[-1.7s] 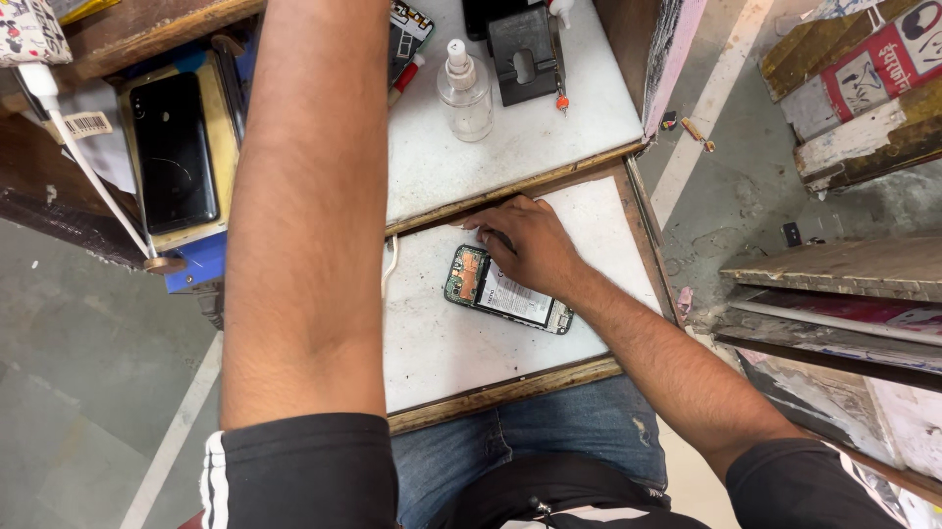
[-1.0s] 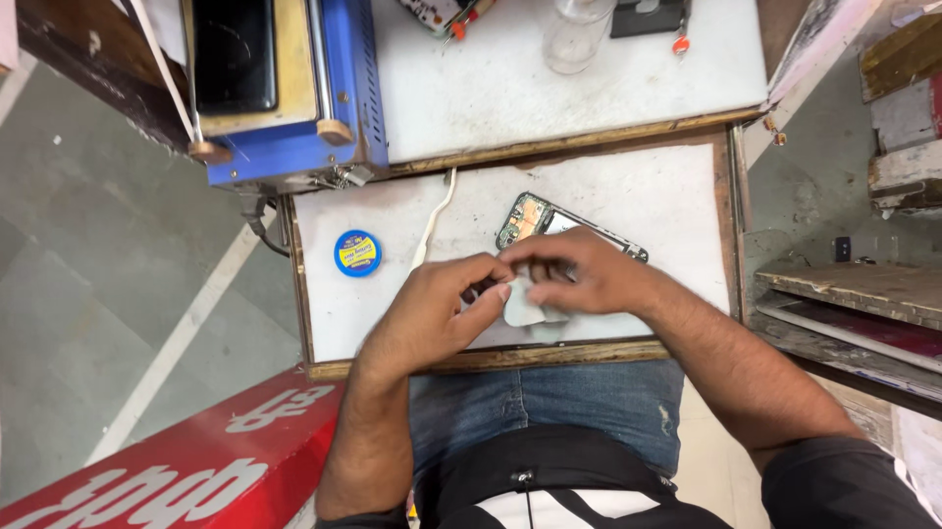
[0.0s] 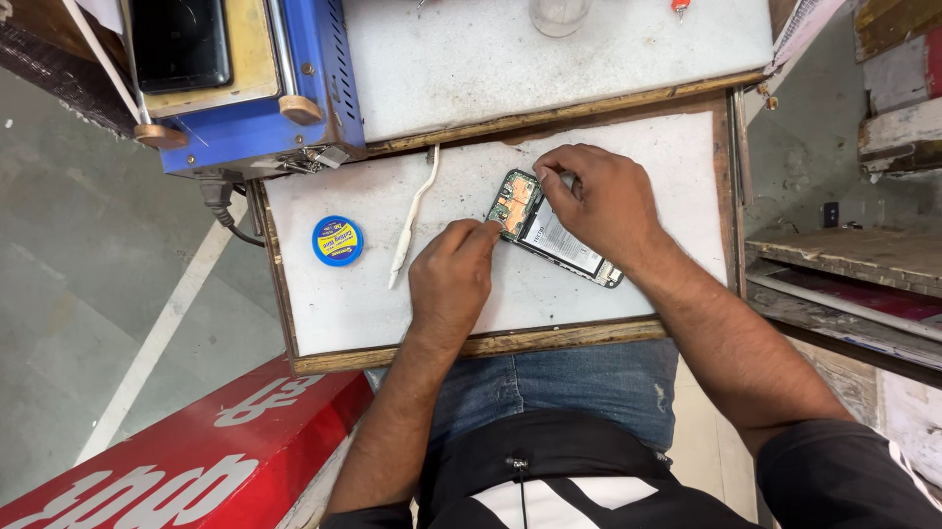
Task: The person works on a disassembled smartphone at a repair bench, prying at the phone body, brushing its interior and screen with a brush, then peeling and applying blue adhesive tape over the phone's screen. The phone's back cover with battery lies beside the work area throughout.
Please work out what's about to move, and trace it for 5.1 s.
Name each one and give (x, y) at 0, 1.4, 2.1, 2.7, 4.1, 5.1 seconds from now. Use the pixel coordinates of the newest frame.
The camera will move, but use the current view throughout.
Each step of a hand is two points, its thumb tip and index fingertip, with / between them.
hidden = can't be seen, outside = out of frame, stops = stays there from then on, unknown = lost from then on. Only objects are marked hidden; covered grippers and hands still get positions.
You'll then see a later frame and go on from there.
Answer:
grey cleaning cloth: hidden hidden hidden hidden (460, 243) (608, 61)
white toothbrush: (412, 217) (412, 217) (412, 217) (412, 217) (412, 217) (422, 199)
left hand: (494, 237)/(495, 223) (483, 228)/(484, 217) (494, 231)/(495, 218) (492, 236)/(494, 221) (467, 226)/(469, 206) (427, 210)/(411, 182)
right hand: (544, 177)/(544, 167) (541, 175)/(542, 167) (538, 175)/(540, 169) (538, 175)/(539, 167) (520, 214)/(510, 185) outside

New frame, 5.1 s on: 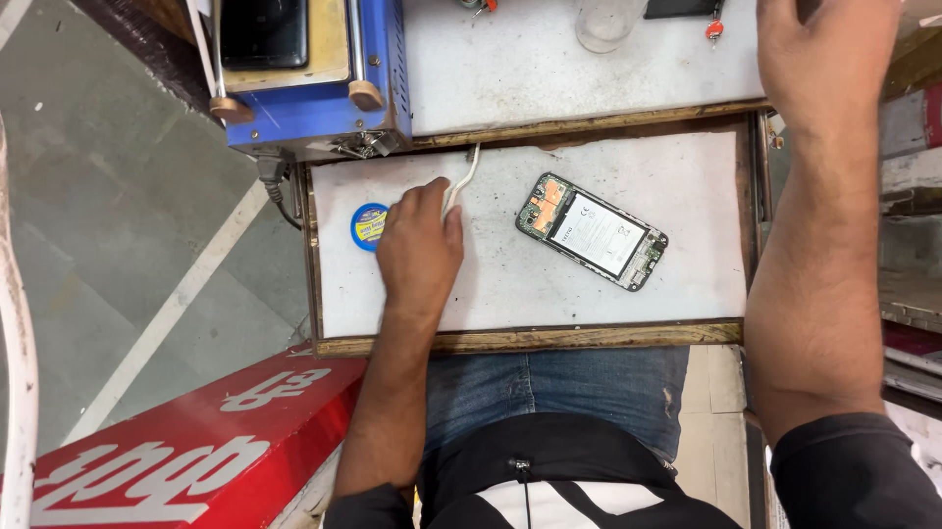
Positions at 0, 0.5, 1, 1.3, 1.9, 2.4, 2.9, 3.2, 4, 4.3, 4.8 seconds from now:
grey cleaning cloth: (648, 77) outside outside stops
white toothbrush: (452, 198) (489, 228) (539, 229) (542, 216) (541, 212) (549, 194) (549, 194) (529, 225) (526, 227) (543, 194) (549, 190)
opened phone body with white battery: (592, 232) (592, 232) (580, 233) stops
left hand: (453, 212)/(440, 184) (480, 248)/(479, 210) (515, 272)/(532, 230) (511, 275)/(531, 228) (513, 266)/(531, 221) (514, 251)/(533, 207) (513, 250)/(532, 207) (497, 275)/(516, 231) (494, 278)/(511, 234) (509, 250)/(526, 205) (513, 250)/(532, 206)
right hand: outside outside (557, 263)/(579, 202) stops

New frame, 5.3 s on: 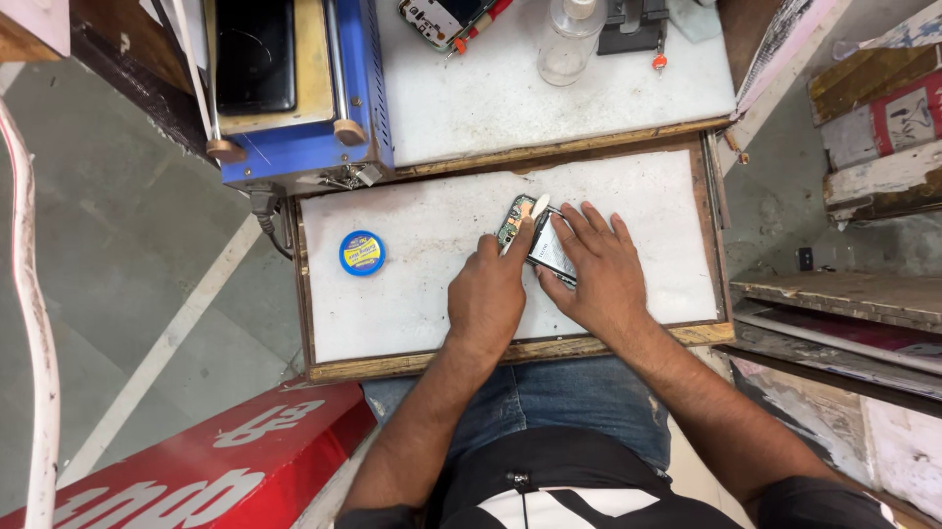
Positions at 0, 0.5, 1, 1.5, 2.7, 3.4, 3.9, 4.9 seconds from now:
white toothbrush: (536, 215) (541, 221) (544, 221) (542, 219) (701, 22) (712, 35) stops
opened phone body with white battery: (561, 247) (557, 243) (556, 243) (558, 246) (570, 248) (567, 248) (622, 206) (626, 209)
black cracked phone screen: (256, 40) (256, 40) (256, 40) (256, 40) (256, 40) (256, 40) (256, 40) (271, 9)
left hand: (507, 272)/(525, 229) (506, 268)/(521, 225) (505, 266)/(520, 224) (509, 268)/(524, 225) (391, 259)/(367, 232) (387, 268)/(357, 239) (338, 141)/(293, 96) (313, 46)/outside
right hand: (543, 272)/(558, 218) (538, 269)/(556, 217) (537, 266)/(554, 215) (541, 271)/(557, 218) (719, 105)/(749, 57) (568, 281)/(574, 221) (609, 247)/(618, 200) (551, 292)/(543, 276)

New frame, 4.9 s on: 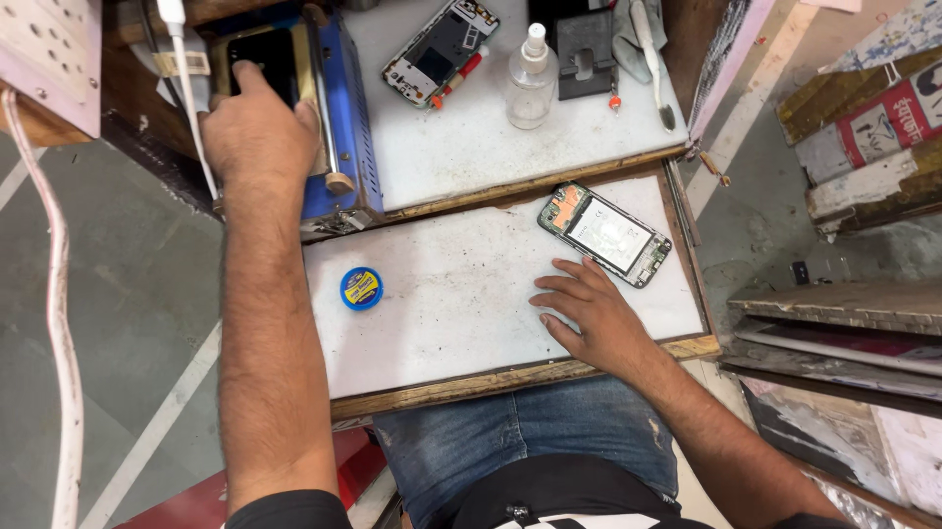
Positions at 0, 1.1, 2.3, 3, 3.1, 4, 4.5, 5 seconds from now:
round blue spool with yellow label: (361, 288) (361, 288) (363, 288) (475, 388) (473, 361) (463, 296) (478, 273) (468, 259)
black cracked phone screen: (268, 81) (280, 89) (499, 296) (499, 296) (499, 296) (499, 296) (499, 296) (503, 310)
left hand: (308, 109)/(231, 68) (319, 133)/(257, 69) (377, 294)/(343, 275) (478, 395)/(495, 373) (478, 369)/(493, 348) (475, 303)/(477, 268) (496, 280)/(494, 270) (487, 278)/(504, 259)
right hand: (545, 320)/(536, 305) (551, 319)/(543, 304) (611, 263)/(615, 209) (653, 373)/(636, 390) (718, 317)/(690, 336) (756, 227)/(731, 259) (653, 251)/(631, 280) (551, 325)/(557, 265)

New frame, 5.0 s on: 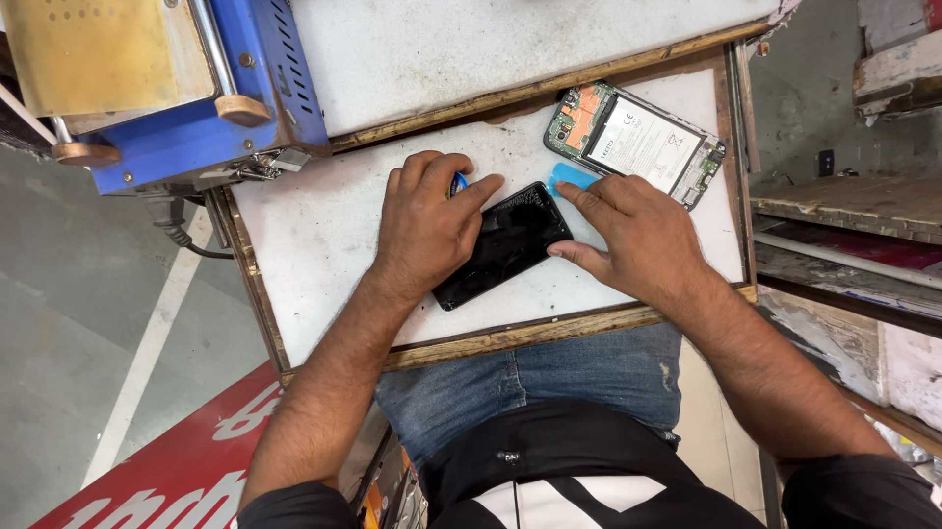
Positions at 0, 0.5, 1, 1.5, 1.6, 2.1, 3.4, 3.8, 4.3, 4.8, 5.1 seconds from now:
left hand: (478, 204)/(499, 180) (479, 202)/(499, 178) (479, 197)/(495, 184) (483, 195)/(502, 188) (482, 195)/(501, 191) (477, 193)/(494, 198) (468, 192)/(487, 198) (475, 192)/(486, 203) (476, 197)/(492, 201) (470, 198)/(497, 194) (451, 197)/(469, 209)
right hand: (554, 258)/(564, 185) (554, 260)/(567, 188) (555, 260)/(567, 197) (557, 257)/(581, 214) (556, 255)/(580, 212) (561, 262)/(583, 219) (561, 258)/(593, 233) (563, 254)/(596, 226) (563, 251)/(605, 236) (565, 250)/(611, 245) (560, 248)/(590, 223)

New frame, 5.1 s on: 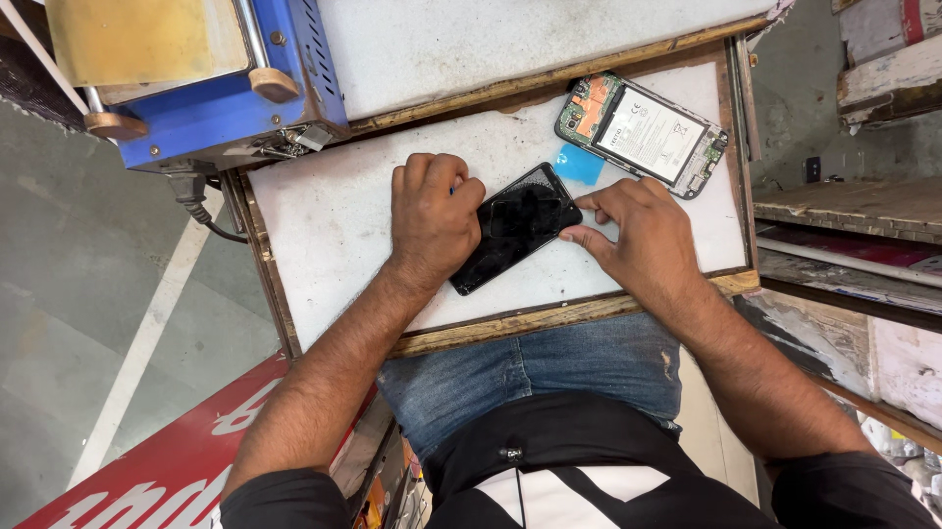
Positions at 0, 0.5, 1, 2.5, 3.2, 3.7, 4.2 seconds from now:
black cracked phone screen: (509, 228) (507, 223) (504, 231) (522, 245) stops
small blue adhesive film: (578, 163) (578, 163) (570, 150) (495, 141) (435, 207) stops
left hand: (457, 191)/(474, 202) (467, 185)/(492, 171) (436, 224)/(461, 213) (509, 244)/(484, 217) (425, 244)/(423, 219) (507, 287)/(532, 254) (539, 267)/(579, 193)
right hand: (564, 241)/(593, 216) (555, 240)/(574, 184) (528, 268)/(522, 168) (532, 262)/(528, 193) (537, 264)/(492, 197) (567, 241)/(559, 261) (531, 220)/(505, 171)

